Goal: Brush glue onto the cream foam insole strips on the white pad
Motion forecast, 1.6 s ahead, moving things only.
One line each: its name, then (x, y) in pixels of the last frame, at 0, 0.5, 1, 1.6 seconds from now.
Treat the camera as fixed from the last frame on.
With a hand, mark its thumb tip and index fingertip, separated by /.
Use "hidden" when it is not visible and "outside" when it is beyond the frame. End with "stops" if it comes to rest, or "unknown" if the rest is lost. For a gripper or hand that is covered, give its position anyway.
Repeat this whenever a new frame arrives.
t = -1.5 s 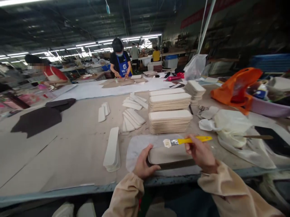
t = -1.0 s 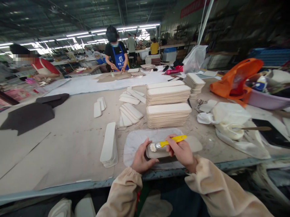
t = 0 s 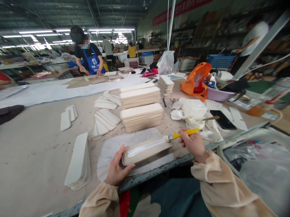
yellow-handled glue brush: (181, 134) (153, 146) (152, 147) (186, 134)
right hand: (180, 130)/(179, 135) (152, 141)/(152, 145) (149, 143)/(151, 151) (184, 130)/(183, 134)

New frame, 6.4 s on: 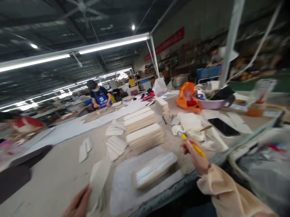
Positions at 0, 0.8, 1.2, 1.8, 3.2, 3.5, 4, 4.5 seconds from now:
yellow-handled glue brush: (192, 145) (182, 147) (178, 150) (177, 151) (179, 144) (177, 145) (178, 143) (180, 144)
cream foam insole strip: hidden (156, 162) (155, 166) (155, 167) (154, 163) (154, 162) (175, 186) (177, 181)
tan oblong backing board: (155, 169) hidden hidden hidden (155, 165) (155, 165) (175, 186) (176, 181)
right hand: (187, 143)/(185, 141) (173, 150)/(178, 147) (171, 152)/(173, 150) (171, 154)/(172, 151) (170, 146)/(176, 144) (169, 147)/(174, 145) (170, 148)/(175, 144) (171, 149)/(177, 146)

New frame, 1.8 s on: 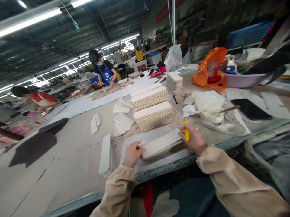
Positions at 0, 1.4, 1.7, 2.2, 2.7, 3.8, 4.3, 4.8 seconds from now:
yellow-handled glue brush: (186, 131) (192, 124) (190, 124) (192, 122) (194, 124) hidden (199, 125) (202, 128)
cream foam insole strip: (161, 143) (161, 139) (161, 139) (182, 162) (184, 157) (184, 154) (185, 157) (188, 162)
tan oblong backing board: hidden (162, 141) (161, 141) (181, 162) (183, 157) (183, 154) (184, 157) (188, 161)
left hand: (144, 148)/(142, 144) (145, 148)/(143, 146) (146, 146)/(144, 147) (184, 175)/(189, 177) (189, 172)/(187, 175) (192, 181)/(191, 178) (191, 183)/(186, 179) (194, 188)/(190, 184)
right hand: (180, 133)/(181, 130) (181, 125)/(188, 124) (180, 126)/(186, 124) (182, 126)/(188, 123) (182, 127)/(190, 125) unknown

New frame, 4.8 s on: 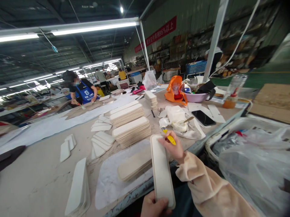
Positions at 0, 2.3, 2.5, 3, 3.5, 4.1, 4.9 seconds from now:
yellow-handled glue brush: (169, 137) hidden hidden hidden (167, 146) (140, 152) (149, 147)

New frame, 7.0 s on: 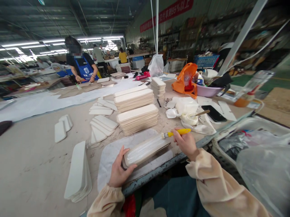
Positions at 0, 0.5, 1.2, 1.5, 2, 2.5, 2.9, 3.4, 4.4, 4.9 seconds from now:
yellow-handled glue brush: (175, 133) (186, 128) (192, 131) (197, 129) (187, 133) (178, 130) (170, 132) (168, 133) (170, 134) (171, 134)
cream foam insole strip: (76, 169) (76, 169) (76, 166) (75, 168) (156, 153) (152, 142) (147, 146) stops
left hand: (134, 163)/(123, 146) (103, 164)/(96, 155) (79, 175)/(72, 171) (67, 172)/(64, 164) (142, 159)/(139, 154) (131, 150)/(129, 143) (129, 154)/(126, 149) (129, 155)/(129, 151) stops
right hand: (174, 129)/(173, 136) (186, 125)/(185, 130) (191, 128)/(186, 127) (193, 129)/(190, 125) (181, 137)/(181, 133) (168, 131)/(172, 127) (163, 134)/(165, 130) (163, 135)/(163, 131) (165, 138)/(167, 134) (165, 138)/(168, 133)

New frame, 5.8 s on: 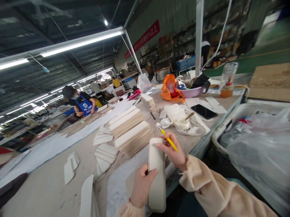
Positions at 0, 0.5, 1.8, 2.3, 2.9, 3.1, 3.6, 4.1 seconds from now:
yellow-handled glue brush: (167, 138) (171, 139) (177, 135) (175, 133) (150, 117) (149, 119) (162, 145) (139, 170)
cream foam insole strip: (157, 174) (169, 170) (173, 171) (152, 163) (130, 131) (131, 133) (129, 134) (129, 134)
tan oblong backing board: (157, 174) (169, 170) (173, 171) (152, 163) (130, 133) (132, 134) (130, 135) (130, 135)
left hand: (157, 169)/(157, 171) (167, 165)/(169, 163) (177, 195)/(181, 194) (142, 185)/(143, 185) (117, 139)/(114, 139) (118, 140)/(115, 140) (138, 197)/(127, 176) (137, 191)/(128, 175)
right hand: (159, 145)/(166, 140) (163, 142)/(170, 138) (169, 137)/(176, 135) (166, 137)/(173, 132) (143, 121)/(148, 116) (143, 122)/(148, 118) (159, 142)/(156, 145) (135, 166)/(139, 172)

